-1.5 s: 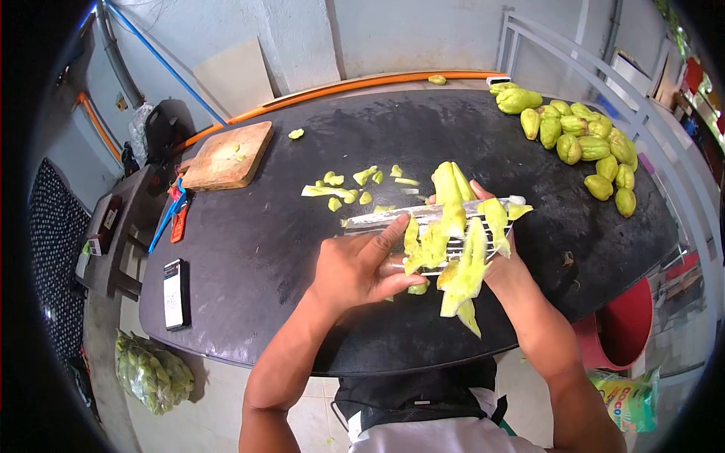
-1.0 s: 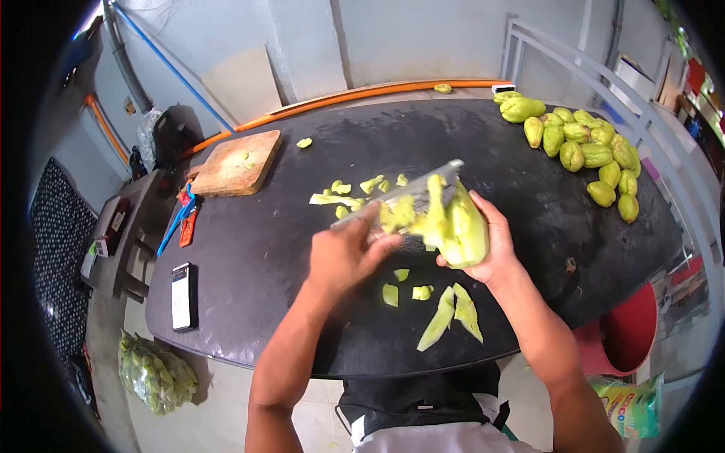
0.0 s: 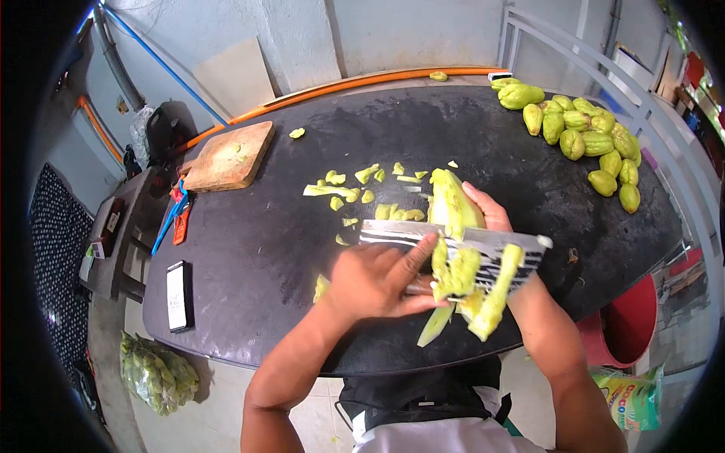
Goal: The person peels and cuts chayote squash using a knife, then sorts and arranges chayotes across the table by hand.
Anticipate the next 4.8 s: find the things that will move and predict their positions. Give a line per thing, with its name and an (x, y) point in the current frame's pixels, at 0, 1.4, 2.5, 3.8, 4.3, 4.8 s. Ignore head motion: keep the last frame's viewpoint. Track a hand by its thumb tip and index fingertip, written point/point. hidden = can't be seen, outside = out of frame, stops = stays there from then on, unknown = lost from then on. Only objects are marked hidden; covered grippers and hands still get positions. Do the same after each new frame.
striped cleaver with wooden handle: (453, 256) (393, 196) (460, 245) (363, 218) stops
large pale green chayote: (455, 204) (454, 238) (467, 200) (485, 202) (479, 203) (478, 204)
black smartphone: (179, 296) (179, 296) (179, 296) (179, 296) (177, 298) (149, 311)
left hand: (438, 299)/(438, 231) (383, 231)/(363, 194) (451, 290)/(443, 226) (291, 240)/(279, 214) (189, 327)/(145, 298) (133, 330)/(148, 331)
right hand: (469, 185)/(442, 189) (470, 190)/(435, 197) (491, 186)/(460, 195) (505, 171)/(477, 172) (501, 172)/(473, 175) (500, 172)/(471, 177)

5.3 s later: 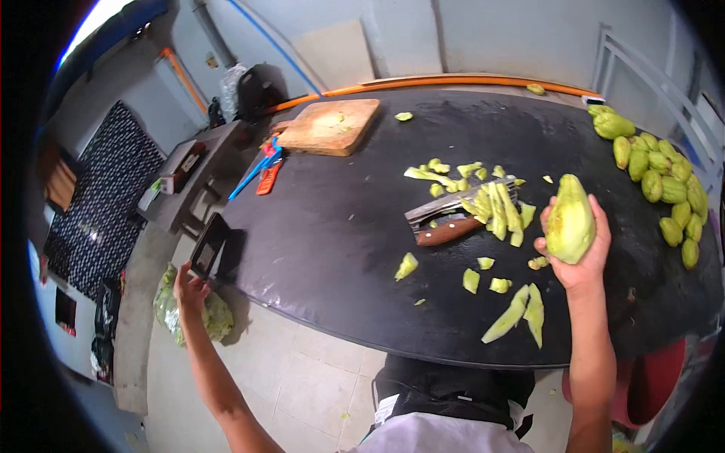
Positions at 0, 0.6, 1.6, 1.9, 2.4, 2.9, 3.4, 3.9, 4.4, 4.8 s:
striped cleaver with wooden handle: (462, 210) (462, 210) (492, 164) (546, 204) (543, 250) (551, 258) (548, 258) (548, 257) (533, 231) (540, 238)
large pale green chayote: (570, 221) (574, 220) (563, 221) (560, 216) (562, 211) (564, 214) (563, 211) (563, 209) (563, 200) (557, 197)
black smartphone: (210, 246) (236, 238) (225, 248) stops
left hand: (187, 267)/(194, 263) (256, 239)/(236, 215) (487, 221)/(495, 206) (512, 243)/(511, 206) (535, 290)/(534, 213) (543, 297)/(551, 226) (536, 302)/(543, 225) (535, 304)/(539, 224) (526, 276)/(520, 204) (528, 287)/(524, 211)
right hand: (595, 195)/(570, 191) (598, 204)/(577, 192) (585, 199)/(561, 195) (582, 191)/(554, 185) (584, 203)/(554, 198) (589, 204)/(557, 202) (586, 201)/(560, 195) (586, 199)/(558, 189) (586, 197)/(559, 187) (581, 196)/(551, 186)

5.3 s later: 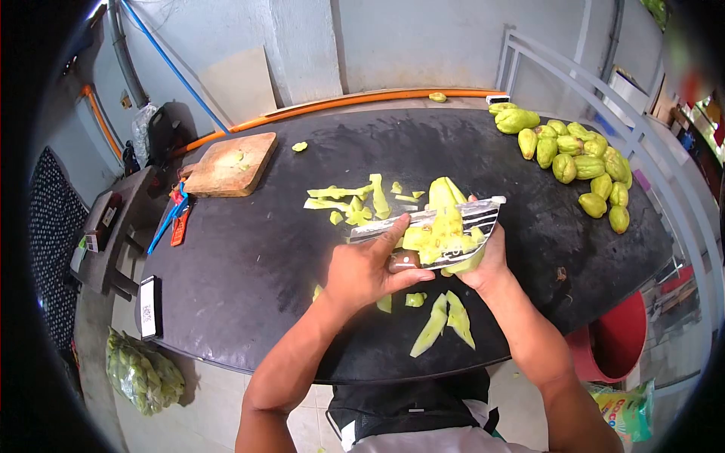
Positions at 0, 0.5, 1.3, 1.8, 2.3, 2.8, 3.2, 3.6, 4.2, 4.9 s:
striped cleaver with wooden handle: (428, 232) (427, 235) (414, 219) (450, 262) (438, 251) (436, 249) (415, 225) (383, 196) (461, 261) (423, 234)
large pale green chayote: (449, 202) (445, 205) (460, 237) (452, 213) (445, 208) (441, 208) (446, 244) (456, 225) (466, 216) (470, 201)
left hand: (427, 283)/(401, 217) (426, 284)/(401, 215) (411, 256)/(382, 211) (444, 308)/(431, 234) (434, 297)/(415, 222) (431, 297)/(413, 226) (412, 263)/(387, 212) (373, 223)/(346, 201) (455, 305)/(443, 233) (415, 278)/(392, 216)
right hand: (472, 201)/(442, 197) (468, 203)/(440, 200) (478, 196)/(447, 197) (471, 198)/(441, 203) (463, 203)/(439, 201) (460, 205)/(434, 196) (461, 209)/(434, 206) (476, 197)/(444, 198) (503, 210)/(454, 212) (492, 197)/(459, 193)

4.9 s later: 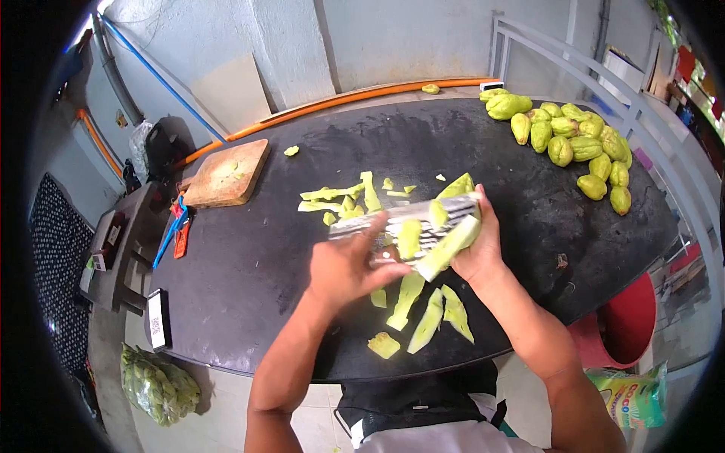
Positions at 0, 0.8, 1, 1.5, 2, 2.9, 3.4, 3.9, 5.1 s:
striped cleaver with wooden handle: (410, 230) (432, 251) (415, 238) (413, 236) (378, 203) (441, 264) (431, 260) (443, 269) (410, 240)
large pale green chayote: (459, 193) (444, 204) (442, 196) (436, 196) (440, 229) (442, 213) (438, 211) (440, 217) (432, 206)
left hand: (405, 275)/(379, 214) (423, 302)/(407, 225) (411, 288)/(390, 217) (409, 284)/(386, 218) (370, 236)/(346, 205) (435, 307)/(423, 232) (426, 306)/(412, 231) (435, 317)/(426, 240) (405, 283)/(384, 219)
right hand: (481, 186)/(446, 185) (461, 184)/(428, 179) (463, 183)/(431, 175) (460, 188)/(422, 189) (452, 194)/(419, 200) (457, 192)/(427, 200) (453, 193)/(423, 201) stops

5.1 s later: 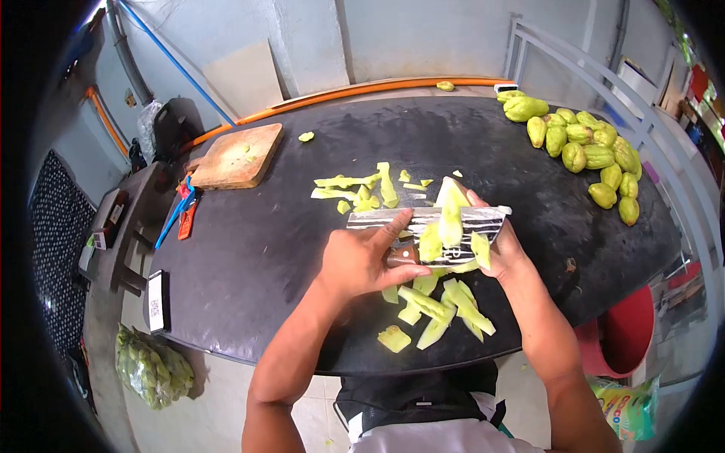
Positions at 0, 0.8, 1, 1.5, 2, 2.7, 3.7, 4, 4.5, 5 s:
striped cleaver with wooden handle: (431, 233) (397, 169) (423, 167) (482, 217) (483, 218) (480, 218) (480, 220) (481, 221) (475, 202) (418, 191)
large pale green chayote: (453, 200) (492, 208) (494, 211) (497, 214) (500, 214) (500, 214) (509, 210) (507, 213) (485, 220) (464, 202)
left hand: (422, 277)/(406, 210) (387, 207)/(382, 196) (422, 205)/(413, 203) (461, 266)/(431, 280) (462, 266)/(431, 281) (464, 271)/(453, 262) (465, 274)/(452, 265) (464, 273)/(454, 264) (459, 262)/(450, 257) (417, 227)/(415, 211)
right hand: (472, 192)/(443, 197) (518, 176)/(488, 181) (521, 178)/(500, 183) (524, 184)/(503, 183) (531, 181)/(505, 180) (530, 176)/(505, 180) (543, 169)/(516, 177) (539, 172)/(514, 179) (511, 195)/(486, 189) (482, 207)/(461, 182)

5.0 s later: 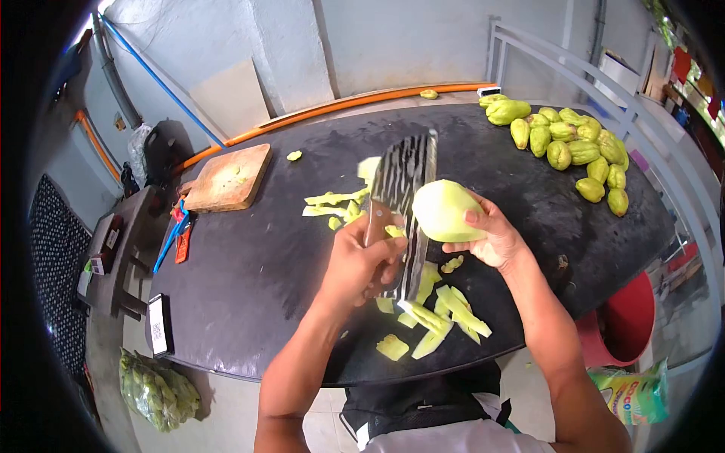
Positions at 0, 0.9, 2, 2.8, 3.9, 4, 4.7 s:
striped cleaver with wooden handle: (403, 204) (412, 197) (426, 222) (432, 239) (447, 252) (447, 255) (362, 192)
left hand: (404, 239)/(402, 224) (415, 242)/(411, 243) (428, 256)/(421, 233) (433, 265)/(429, 239) (450, 271)/(444, 252) (449, 272)/(445, 255) (360, 228)/(352, 211)
right hand: (466, 215)/(445, 191) (459, 218)/(440, 184) (461, 224)/(446, 185) (458, 223)/(441, 187) (457, 200)/(440, 187) (454, 200)/(434, 192) (455, 217)/(453, 195)

